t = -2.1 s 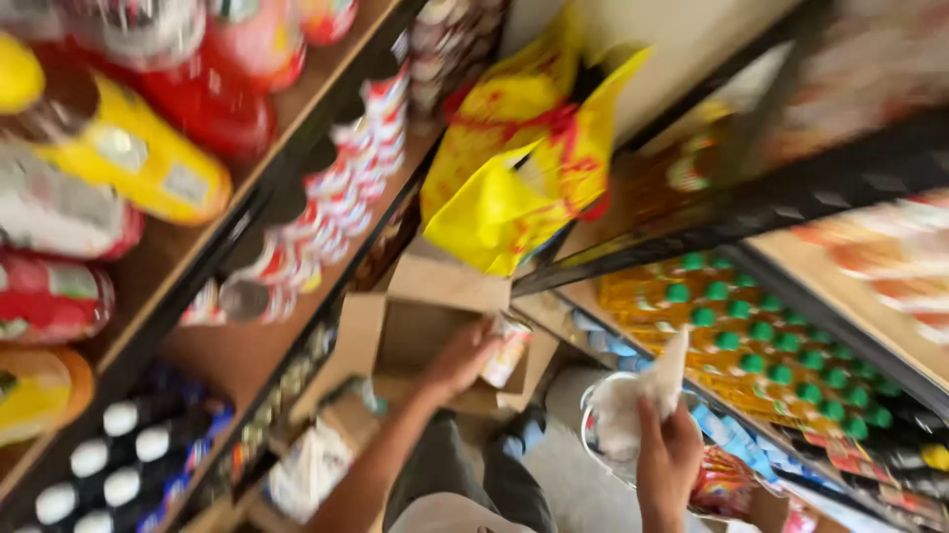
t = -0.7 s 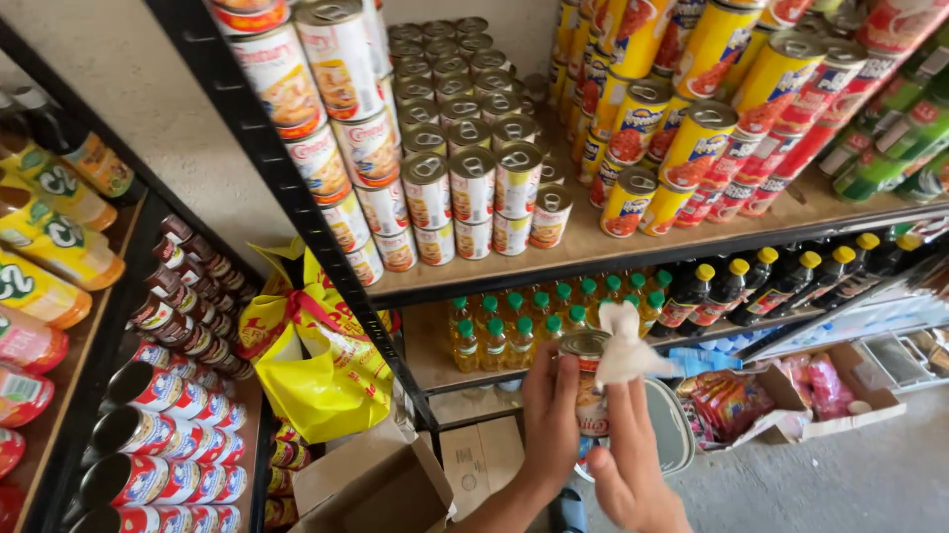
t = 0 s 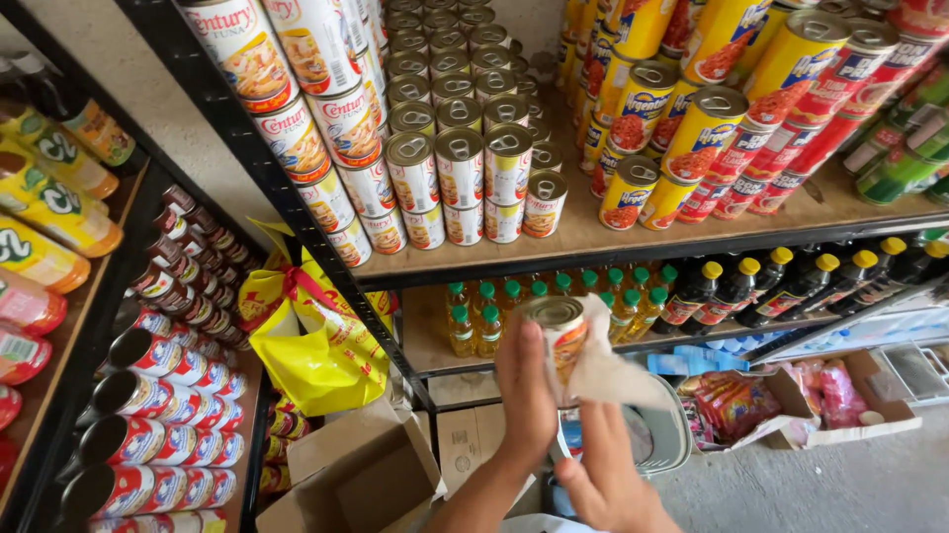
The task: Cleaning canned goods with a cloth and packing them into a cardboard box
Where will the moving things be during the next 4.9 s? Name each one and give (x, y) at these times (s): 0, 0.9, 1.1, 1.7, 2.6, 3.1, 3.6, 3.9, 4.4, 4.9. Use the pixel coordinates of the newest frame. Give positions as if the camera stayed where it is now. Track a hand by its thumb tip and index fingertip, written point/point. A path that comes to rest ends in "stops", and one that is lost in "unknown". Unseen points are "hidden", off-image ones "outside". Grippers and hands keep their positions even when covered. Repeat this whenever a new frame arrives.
white Century tuna can: (560, 343) (520, 336) (543, 352) (565, 399) (571, 361) (579, 412) (551, 372) (548, 382) (538, 392) (532, 368)
white wiping cloth: (608, 367) (577, 342) (609, 332) (547, 336) (568, 299) (539, 351) (623, 348) (555, 330) (540, 361) (570, 348)
left hand: (531, 329)/(562, 318) (546, 344)/(531, 313) (573, 372)/(551, 317) (567, 399)/(530, 305) (589, 413)/(551, 339) (547, 404)/(553, 322) (596, 389)/(584, 369) (583, 392)/(561, 355) (574, 399)/(557, 368) (552, 390)/(535, 342)
right hand: (564, 463)/(574, 370) (523, 432)/(529, 369) (524, 435)/(555, 348) (543, 428)/(549, 382) (592, 368)/(555, 353) (551, 469)/(552, 398) (670, 375)/(632, 368) (574, 395)/(552, 365) (574, 416)/(557, 382) (557, 406)/(567, 371)

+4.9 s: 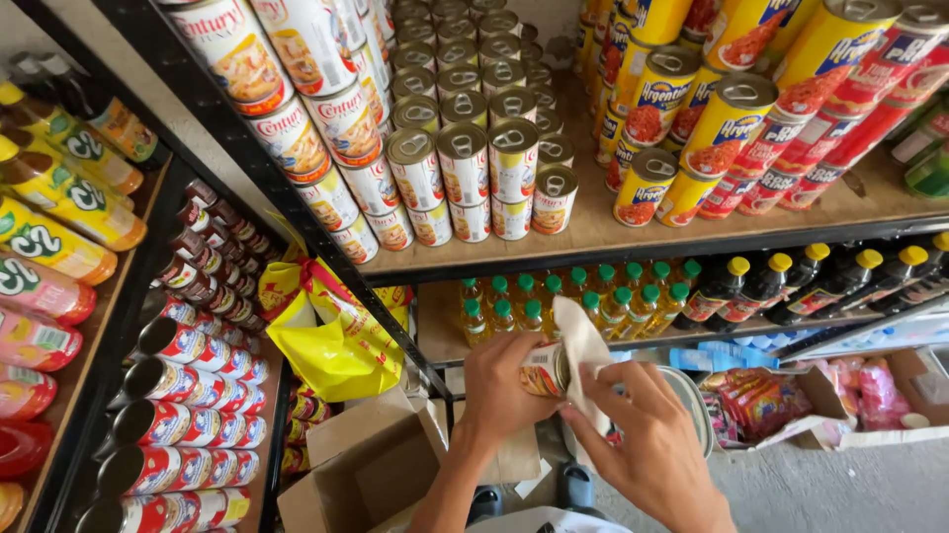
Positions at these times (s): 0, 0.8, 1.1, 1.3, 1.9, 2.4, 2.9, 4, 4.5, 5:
white Century tuna can: (543, 370) (538, 335) (522, 333) (532, 335) (530, 338) (533, 362) (571, 242) outside outside outside
white wiping cloth: (583, 352) (602, 350) (577, 360) (573, 374) (567, 392) (637, 322) (576, 183) hidden hidden (568, 192)
left hand: (562, 393)/(547, 344) (511, 318)/(562, 322) (502, 320)/(564, 314) (508, 320)/(560, 316) (502, 324)/(548, 318) (548, 380)/(533, 345) (580, 270)/(579, 190) outside outside outside
right hand: (566, 412)/(578, 377) (591, 385)/(592, 369) (567, 398)/(563, 379) (550, 419)/(541, 393) (571, 423)/(547, 390) (651, 322)/(649, 309) (573, 214)/(569, 198) unknown

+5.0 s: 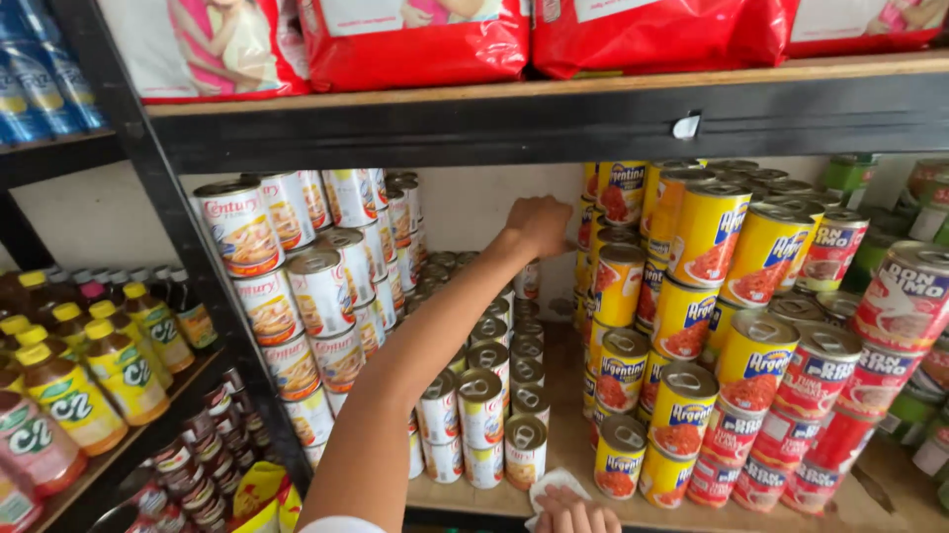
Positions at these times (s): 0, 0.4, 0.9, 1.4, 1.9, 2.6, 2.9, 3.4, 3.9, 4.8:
white wiping cloth: (555, 490) (530, 484) outside outside outside outside outside outside outside outside
left hand: (570, 248)/(553, 229) (400, 365)/(370, 379) outside outside outside outside outside outside outside outside
right hand: (544, 503)/(545, 493) (527, 498)/(523, 483) outside outside outside outside outside outside outside outside

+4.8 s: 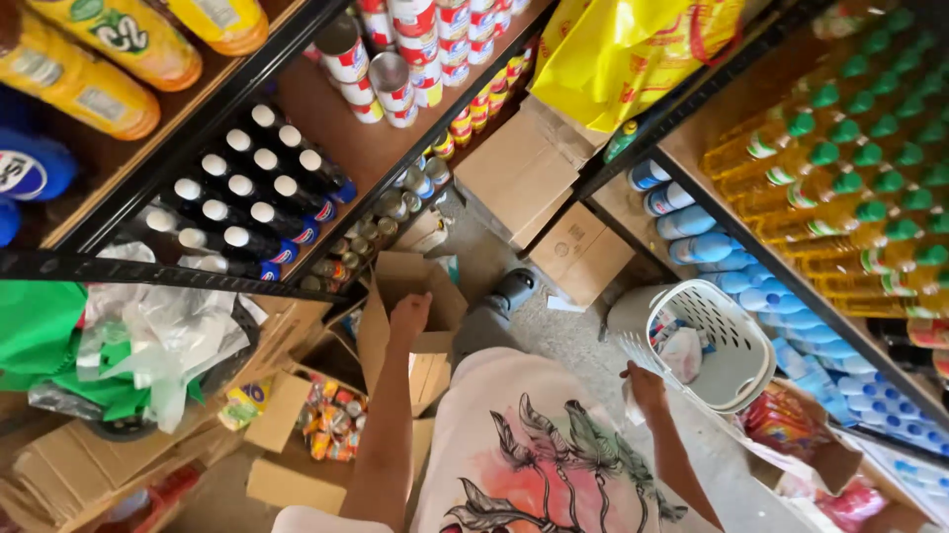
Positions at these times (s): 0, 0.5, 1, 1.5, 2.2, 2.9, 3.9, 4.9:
white wiping cloth: (633, 400) (565, 514) outside outside outside (582, 469) (647, 399) (619, 289)
left hand: (431, 293)/(423, 302) (413, 486)/(399, 486) (391, 487)/(379, 488) (397, 514)/(388, 515) (411, 462)/(407, 463) (434, 357)/(422, 362) (483, 351)/(468, 336) (572, 290)/(567, 290)
right hand: (627, 360)/(619, 372) (572, 477)/(561, 485) (561, 523)/(552, 530) (560, 530)/outside (571, 496)/(561, 506) (597, 436)/(585, 442) (652, 359)/(641, 371) (595, 282)/(589, 273)

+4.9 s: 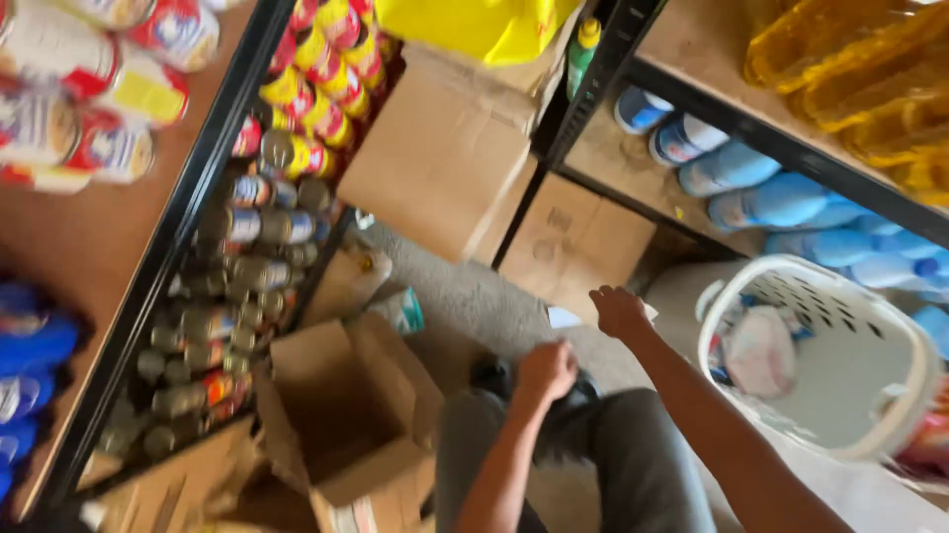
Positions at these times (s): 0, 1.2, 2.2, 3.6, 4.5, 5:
white wiping cloth: (647, 312) (635, 232) (633, 225) hidden (651, 261) (632, 255)
left hand: (573, 362)/(566, 361) (577, 288)/(572, 285) (578, 299)/(574, 290) (580, 262)/(557, 243) (577, 250)/(560, 230) (557, 281)/(566, 243)
right hand: (608, 310)/(595, 296) (601, 234)/(585, 209) (603, 211)/(606, 201) (611, 231)/(622, 227) (607, 290)/(623, 285) (593, 287)/(588, 270)

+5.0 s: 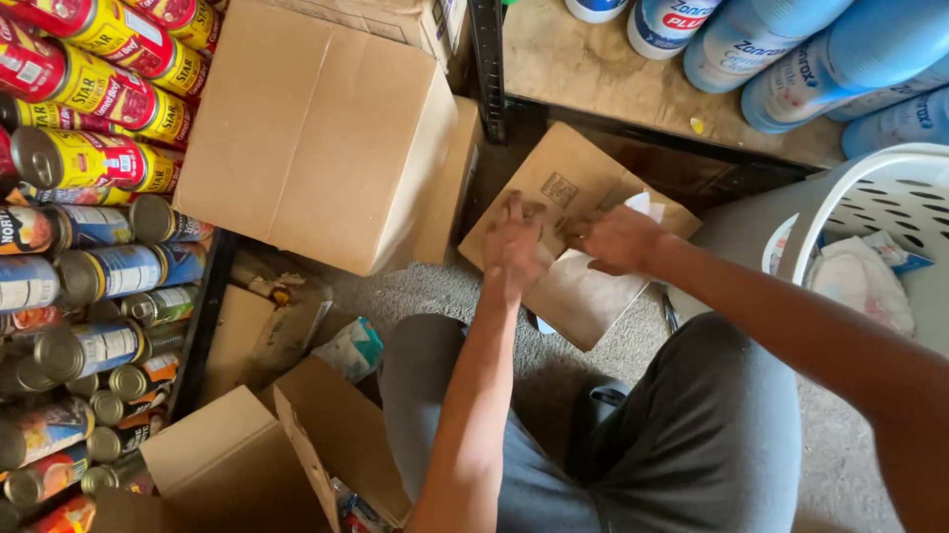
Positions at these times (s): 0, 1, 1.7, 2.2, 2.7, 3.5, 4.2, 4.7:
white wiping cloth: (642, 209) (644, 218) (660, 212) (616, 215) (446, 227) (623, 205) (498, 212) (537, 256)
left hand: (537, 269)/(541, 212) (488, 218)/(480, 205) (553, 269)/(503, 215) (561, 272)/(504, 213) (478, 239)/(489, 218) (552, 258)/(501, 205) (526, 232)/(486, 201) (525, 242)/(485, 212)
right hand: (591, 268)/(578, 244) (578, 248)/(589, 236) (595, 182)/(616, 183) (582, 186)/(592, 192) (421, 184)/(438, 199) (550, 167)/(580, 188) (486, 197)/(493, 228) (485, 227)/(496, 222)

